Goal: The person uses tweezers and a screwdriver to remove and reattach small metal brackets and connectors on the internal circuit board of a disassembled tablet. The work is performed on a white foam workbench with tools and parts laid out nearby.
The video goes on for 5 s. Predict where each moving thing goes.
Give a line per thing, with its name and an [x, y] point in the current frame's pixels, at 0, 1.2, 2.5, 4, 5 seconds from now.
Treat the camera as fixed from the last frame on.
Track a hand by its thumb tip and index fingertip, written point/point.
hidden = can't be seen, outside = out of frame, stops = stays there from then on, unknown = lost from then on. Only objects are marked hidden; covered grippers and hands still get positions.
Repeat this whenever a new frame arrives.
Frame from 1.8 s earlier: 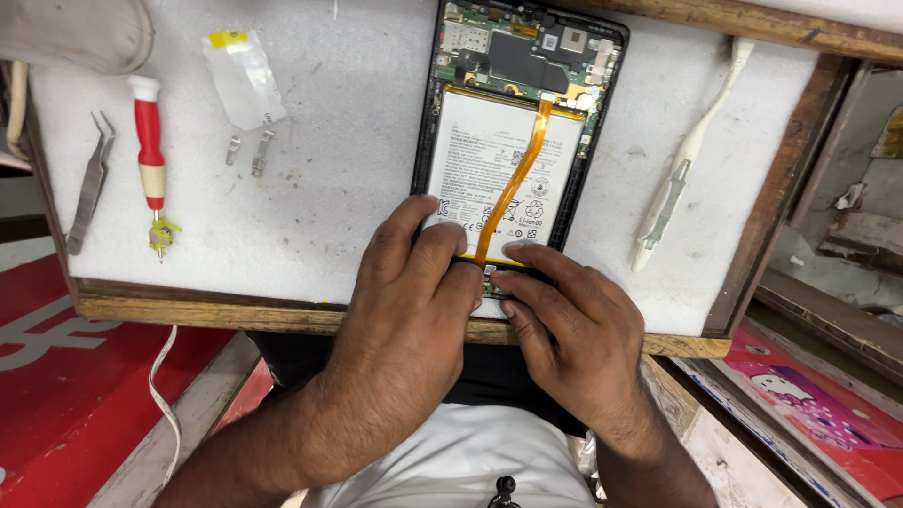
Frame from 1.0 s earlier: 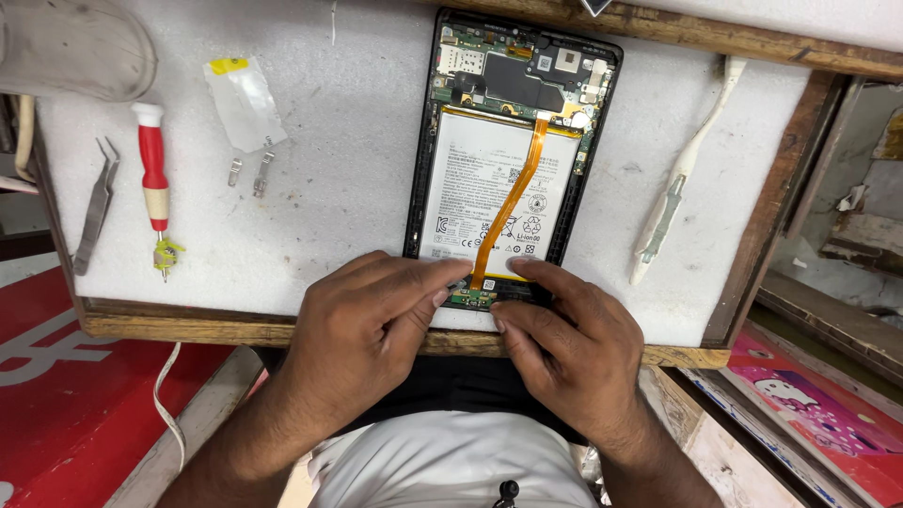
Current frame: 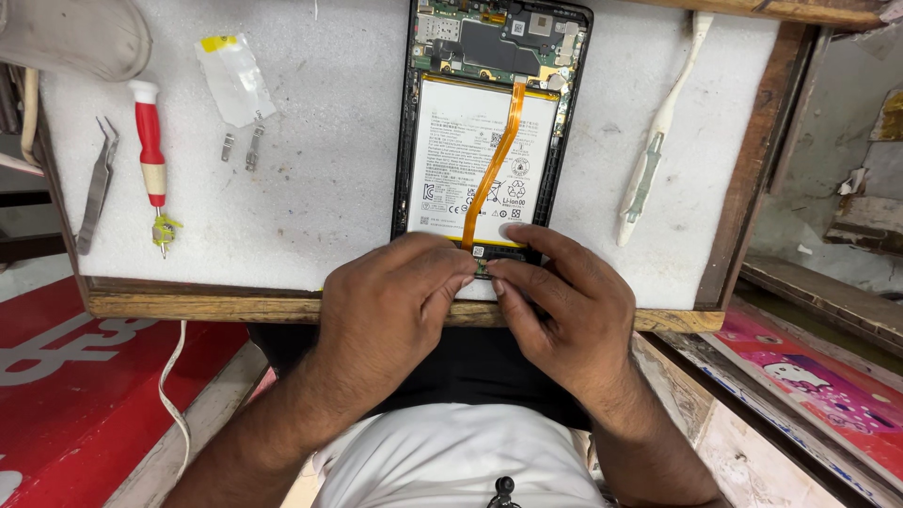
left hand: [467, 278]/[467, 264] [458, 279]/[460, 255] [430, 289]/[444, 255] [424, 272]/[428, 249] [178, 199]/[138, 169]
right hand: [499, 279]/[498, 261] [490, 282]/[488, 259] [489, 276]/[487, 256] [492, 279]/[470, 257] [498, 289]/[477, 272]

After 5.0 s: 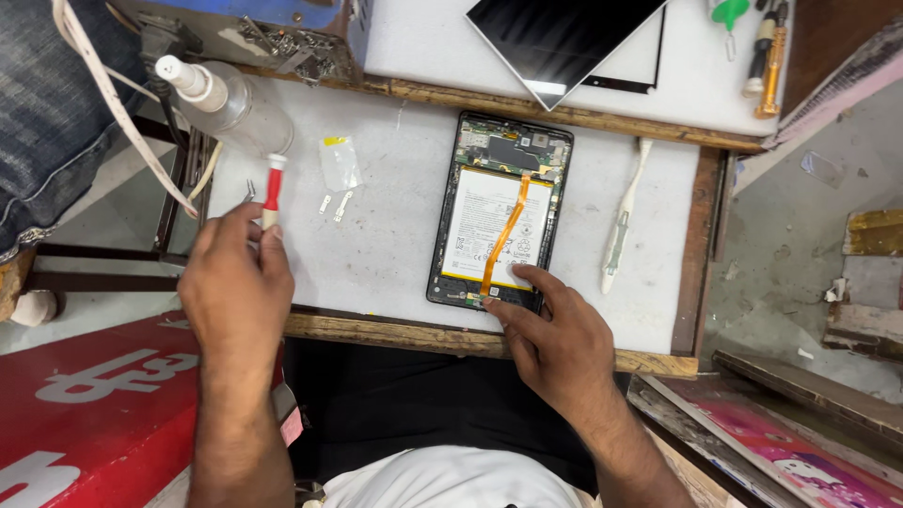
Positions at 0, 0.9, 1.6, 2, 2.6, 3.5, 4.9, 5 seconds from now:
red and white screwdriver: [271, 206] [315, 203] [304, 208] [421, 293] [426, 289] [443, 295] [455, 314] [430, 305]
left hand: [276, 234]/[256, 210] [341, 212]/[273, 172] [332, 216]/[257, 185] [439, 307]/[389, 257] [449, 304]/[400, 251] [467, 312]/[412, 256] [480, 324]/[434, 289] [459, 313]/[408, 281]
right hand: [511, 324]/[494, 306] [505, 325]/[489, 305] [500, 323]/[484, 304] [500, 330]/[485, 306] [486, 333]/[484, 308] [489, 332]/[497, 310] [489, 328]/[501, 308] [483, 326]/[498, 299]

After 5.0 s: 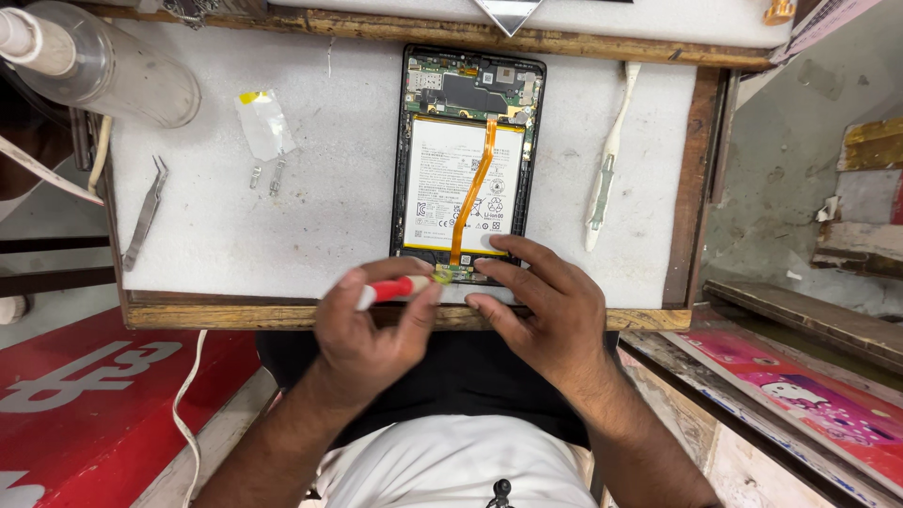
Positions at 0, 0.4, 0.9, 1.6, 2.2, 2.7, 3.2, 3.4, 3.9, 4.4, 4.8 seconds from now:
red and white screwdriver: [402, 288] [402, 281] [422, 285] [440, 285] hidden hidden [447, 288] [441, 283] [445, 293] [442, 291] [211, 264]
left hand: [441, 289]/[367, 268] [429, 282]/[373, 263] [451, 288]/[420, 265] [448, 310]/[459, 295] [454, 308]/[479, 286] [448, 303]/[478, 283] [473, 308]/[491, 296] [472, 308]/[484, 293] [470, 312]/[491, 301] [449, 310]/[464, 297] [247, 252]/[134, 254]
right hand: [470, 299]/[484, 266] [469, 296]/[461, 270] [470, 295]/[463, 270] [471, 300]/[465, 276] [478, 301]/[474, 279] [473, 294]/[471, 274] [491, 288]/[482, 262] [491, 286]/[480, 264] [490, 288]/[484, 266] [491, 287]/[484, 269] [498, 285]/[490, 269]

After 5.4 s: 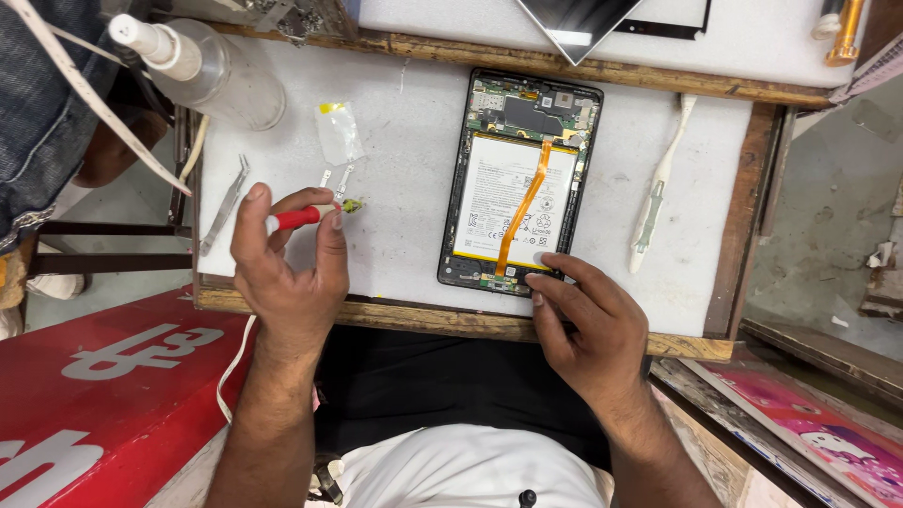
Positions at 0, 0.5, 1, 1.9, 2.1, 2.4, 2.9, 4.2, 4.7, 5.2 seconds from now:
red and white screwdriver: [310, 214] [300, 231] [441, 281] [499, 312] [512, 315] [512, 313] [512, 314] [492, 303] [517, 314] [516, 309]
left hand: [334, 211]/[266, 191] [323, 224]/[250, 213] [461, 291]/[405, 252] [518, 317]/[493, 290] [528, 320]/[507, 297] [530, 319]/[510, 292] [531, 327]/[530, 309] [508, 307]/[496, 292] [523, 333]/[563, 331] [519, 329]/[561, 317]
right hand: [539, 294]/[535, 279] [540, 296]/[536, 280] [537, 308]/[540, 286] [534, 309]/[546, 299] [531, 308]/[544, 299] [530, 305]/[543, 300] [527, 306]/[541, 299] [558, 288]/[546, 275] [583, 293]/[570, 276] [591, 293]/[579, 277]

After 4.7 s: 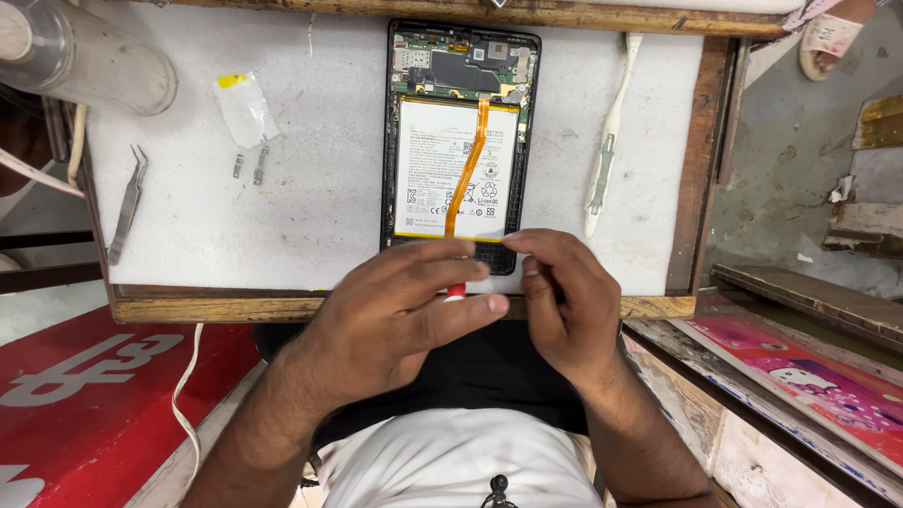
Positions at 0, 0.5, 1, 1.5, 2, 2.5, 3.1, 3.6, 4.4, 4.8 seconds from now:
red and white screwdriver: [456, 289] [453, 284] hidden hidden hidden [453, 286] [462, 287] [454, 282] [452, 282] [404, 284]
left hand: [467, 308]/[503, 303] [462, 305]/[498, 289] [471, 312]/[510, 294] [471, 307]/[508, 303] [468, 303]/[492, 295] [484, 308]/[500, 300] [482, 303]/[508, 300] [476, 297]/[497, 299] [462, 311]/[484, 302] [427, 288]/[426, 259]
right hand: [533, 257]/[517, 241] [541, 256]/[527, 241] [526, 266]/[510, 254] [521, 266]/[511, 258] [523, 265]/[512, 259] [528, 266]/[514, 259] [535, 265]/[521, 260] stops

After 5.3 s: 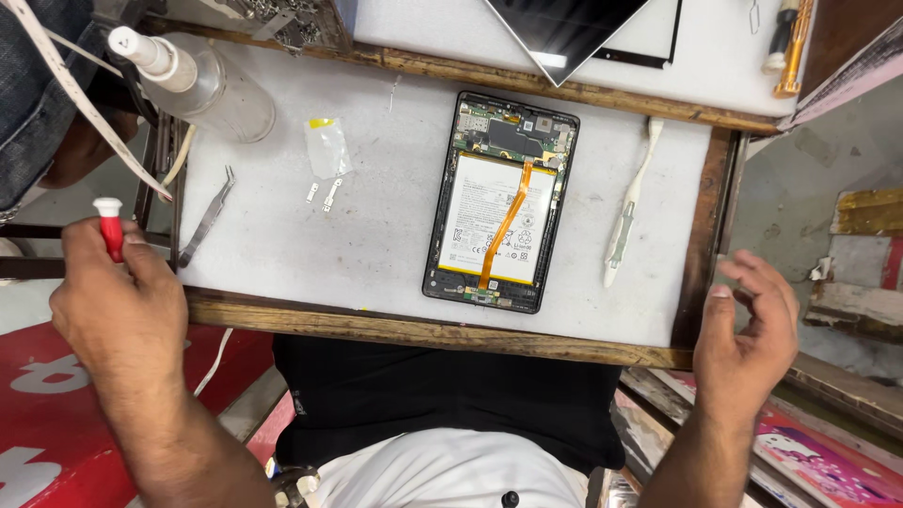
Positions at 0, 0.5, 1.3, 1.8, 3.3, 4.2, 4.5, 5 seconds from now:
red and white screwdriver: [114, 244] [143, 252] [413, 256] [467, 302] [376, 233] [399, 234] [414, 242] [409, 233]
opened tablet with exposed battery: [499, 203] [499, 203] [500, 210] [515, 230] [516, 245] [524, 252] stops
white and green toothbrush: [632, 200] [632, 200] [632, 200] [634, 203] [620, 180] stops
left hand: [131, 247]/[125, 238] [158, 246]/[149, 240] [424, 260]/[415, 217] [467, 310]/[464, 261] [388, 242]/[379, 205] [433, 245]/[392, 203] [448, 248]/[413, 215] [442, 248]/[442, 212]
right hand: [719, 288]/[722, 273] [693, 302]/[739, 253] [616, 289]/[644, 256] [618, 275]/[621, 255] [542, 337]/[545, 246] [465, 328]/[464, 277] [466, 323]/[464, 278] [501, 303]/[489, 272]

